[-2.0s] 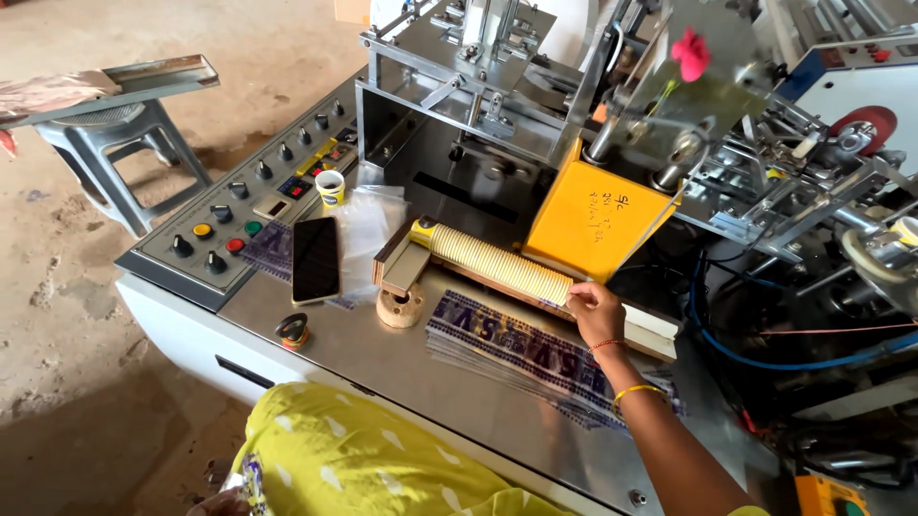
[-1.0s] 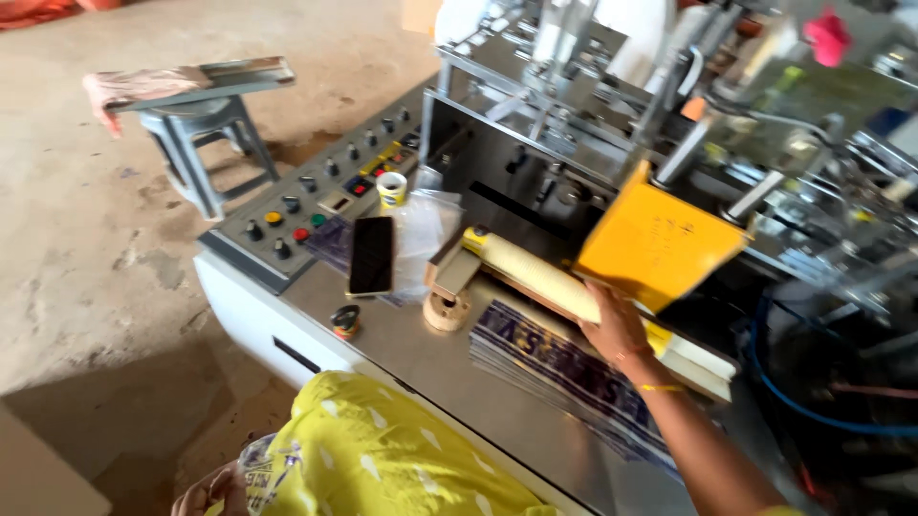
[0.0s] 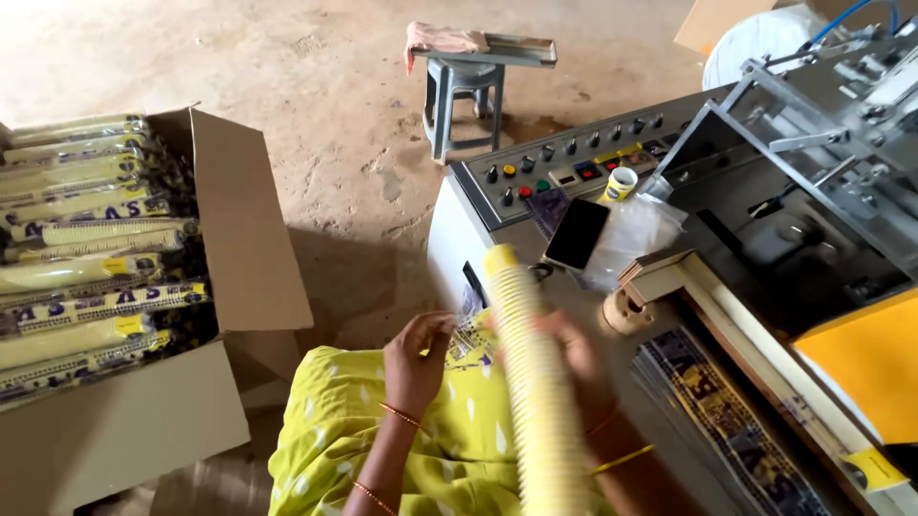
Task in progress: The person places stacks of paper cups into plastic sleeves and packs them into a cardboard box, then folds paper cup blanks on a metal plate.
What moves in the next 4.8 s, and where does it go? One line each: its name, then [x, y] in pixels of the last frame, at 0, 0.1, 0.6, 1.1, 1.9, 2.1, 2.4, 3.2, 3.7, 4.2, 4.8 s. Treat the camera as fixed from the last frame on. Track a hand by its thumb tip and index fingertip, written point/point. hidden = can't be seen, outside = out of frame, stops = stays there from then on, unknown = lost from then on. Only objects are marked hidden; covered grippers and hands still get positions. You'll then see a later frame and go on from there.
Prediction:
stack of yellow paper cups: [536, 384] [494, 396] [482, 379] [428, 428] [406, 403] [413, 399] [411, 389] [403, 407] [402, 399] [410, 408] [381, 291]
clear printed plastic sleeve: [468, 330] [432, 327] [450, 279] [420, 423] [403, 412] [406, 412] [408, 391] [400, 405] [399, 400] [406, 406] [367, 282]
left hand: [448, 325]/[447, 315] [421, 306]/[420, 295] [469, 364]/[483, 339] unknown
right hand: [537, 328]/[507, 313] [498, 359]/[473, 306] [500, 396]/[479, 351] [487, 451]/[478, 389] [453, 389]/[440, 372] [478, 399]/[474, 390] [466, 466]/[444, 440] [417, 408]/[407, 404] [431, 463]/[436, 452] [431, 443]/[451, 451] [492, 250]/[484, 276]

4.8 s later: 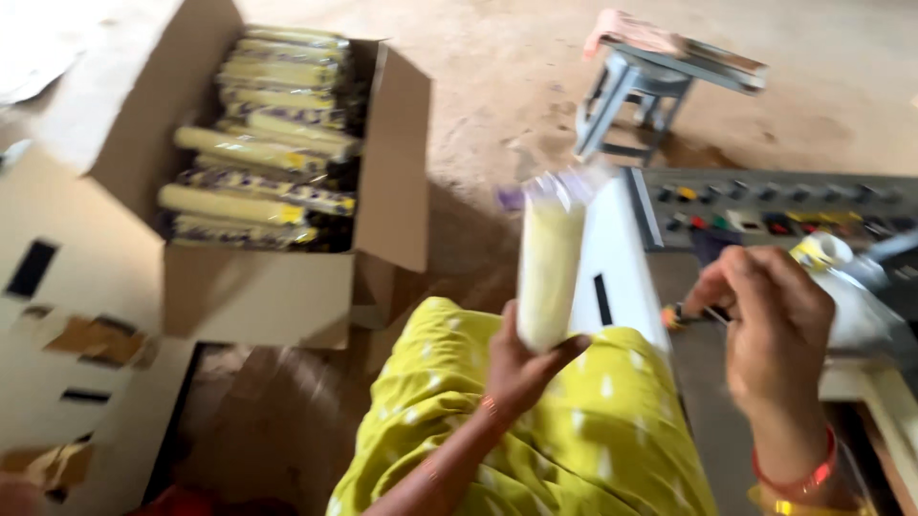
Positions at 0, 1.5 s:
left hand: [583, 344]/[547, 310] [408, 360]/[386, 336]
right hand: [742, 278]/[714, 300] [588, 261]/[595, 242]

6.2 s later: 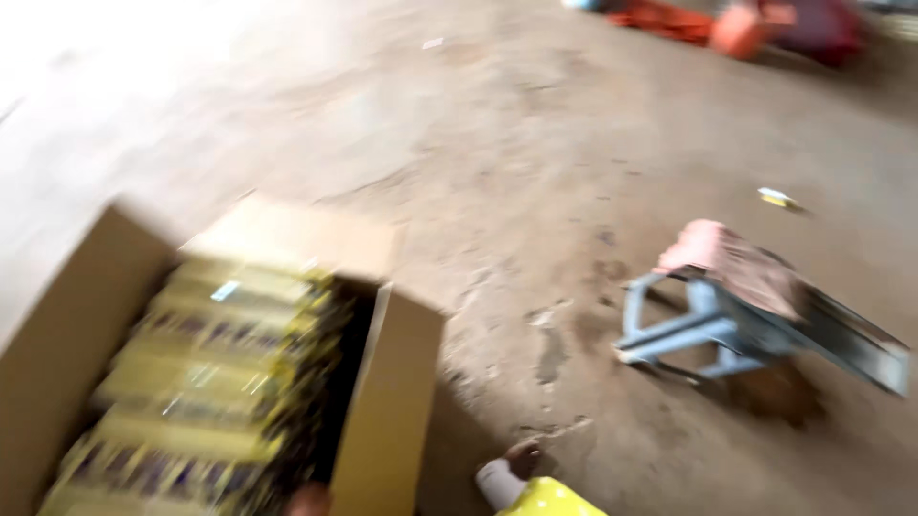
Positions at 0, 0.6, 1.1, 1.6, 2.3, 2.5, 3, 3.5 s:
pink cloth: [729, 265] [729, 265] [729, 265] [754, 286] [726, 280] [755, 277] [758, 270] [766, 272]
stack of paper cup blanks: hidden hidden hidden hidden [843, 306] [825, 314] [837, 297] [847, 297]
left hand: [363, 461]/[349, 461] [577, 374]/[567, 366] [662, 318]/[658, 312] [758, 278]/[752, 276] [800, 300]/[788, 300] [832, 285]/[818, 287] [822, 276]/[824, 273] [835, 292]/[836, 286]

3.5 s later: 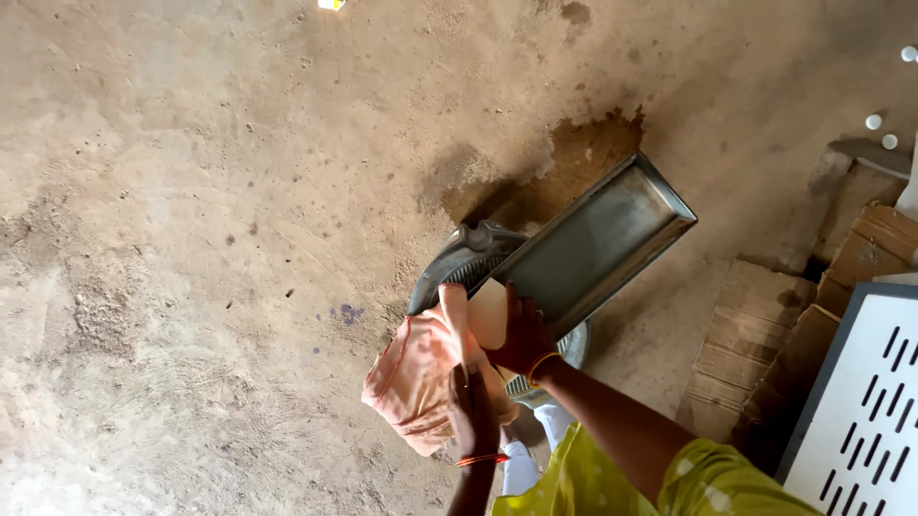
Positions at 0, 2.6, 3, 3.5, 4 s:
stack of paper cup blanks: [489, 315] outside outside outside outside
left hand: [481, 384]/[471, 363] outside outside outside outside
right hand: [479, 348]/[512, 283] outside outside outside outside

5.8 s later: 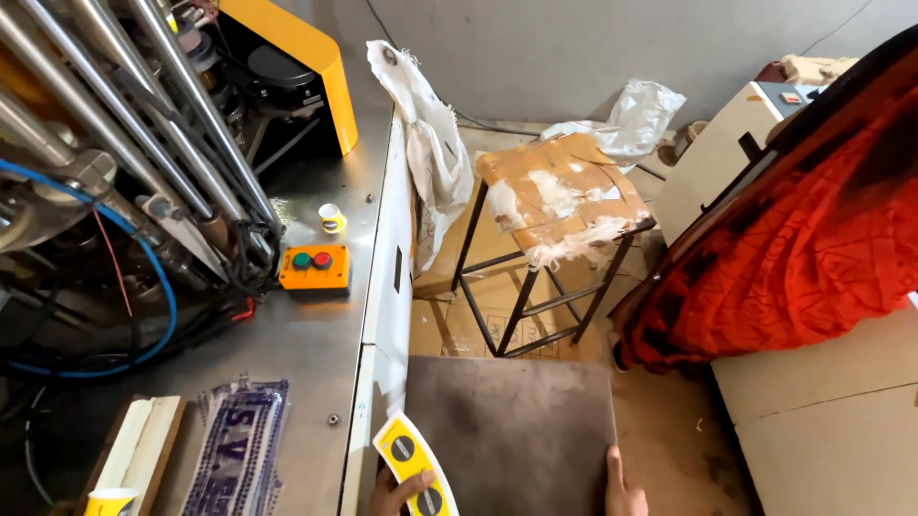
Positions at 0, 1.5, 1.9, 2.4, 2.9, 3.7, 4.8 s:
stack of paper cup blanks: [416, 466] [532, 453] [551, 492] [494, 409] [480, 386] [503, 498] [492, 434]
stool with square metal top: [509, 437] [515, 413] stops
left hand: [429, 477]/[421, 452] [496, 428]/[542, 426] [507, 457]/[572, 454] [464, 443]/[441, 435] [453, 389]/[449, 365] [479, 504]/[478, 490] [471, 448]/[460, 409]

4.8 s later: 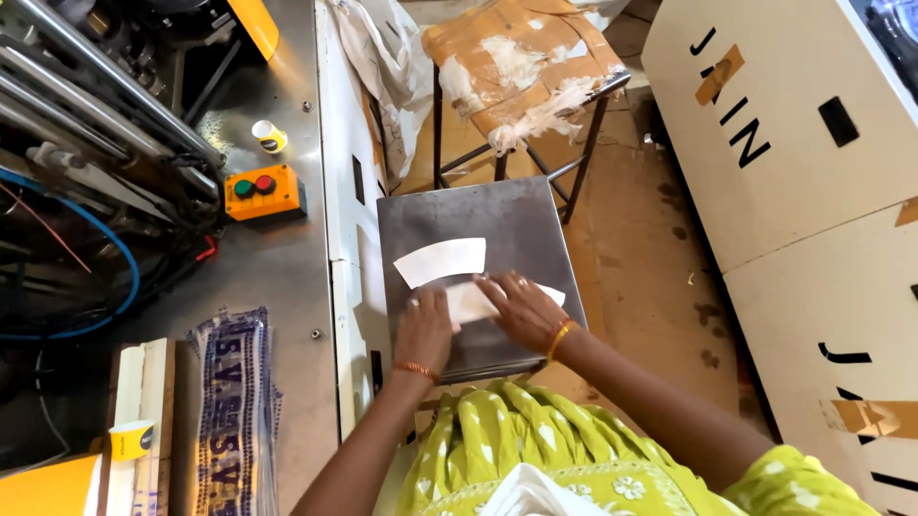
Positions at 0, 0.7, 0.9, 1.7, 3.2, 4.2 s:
stack of paper cup blanks: [468, 302] [504, 328] [504, 335] [504, 362] [501, 365] hidden
small pile of white cup blanks: [545, 295] [545, 295] [518, 300] [522, 298] [522, 298] [506, 298]
left hand: [451, 319]/[434, 285] [460, 325]/[464, 302] [421, 272]/[415, 244] [477, 367]/[476, 359] [479, 369]/[477, 357] [440, 298]/[426, 266]
right hand: [496, 321]/[482, 273] [526, 348]/[526, 322] [537, 322]/[539, 292] [520, 376]/[513, 342] [512, 375]/[505, 342] [508, 317]/[509, 267]

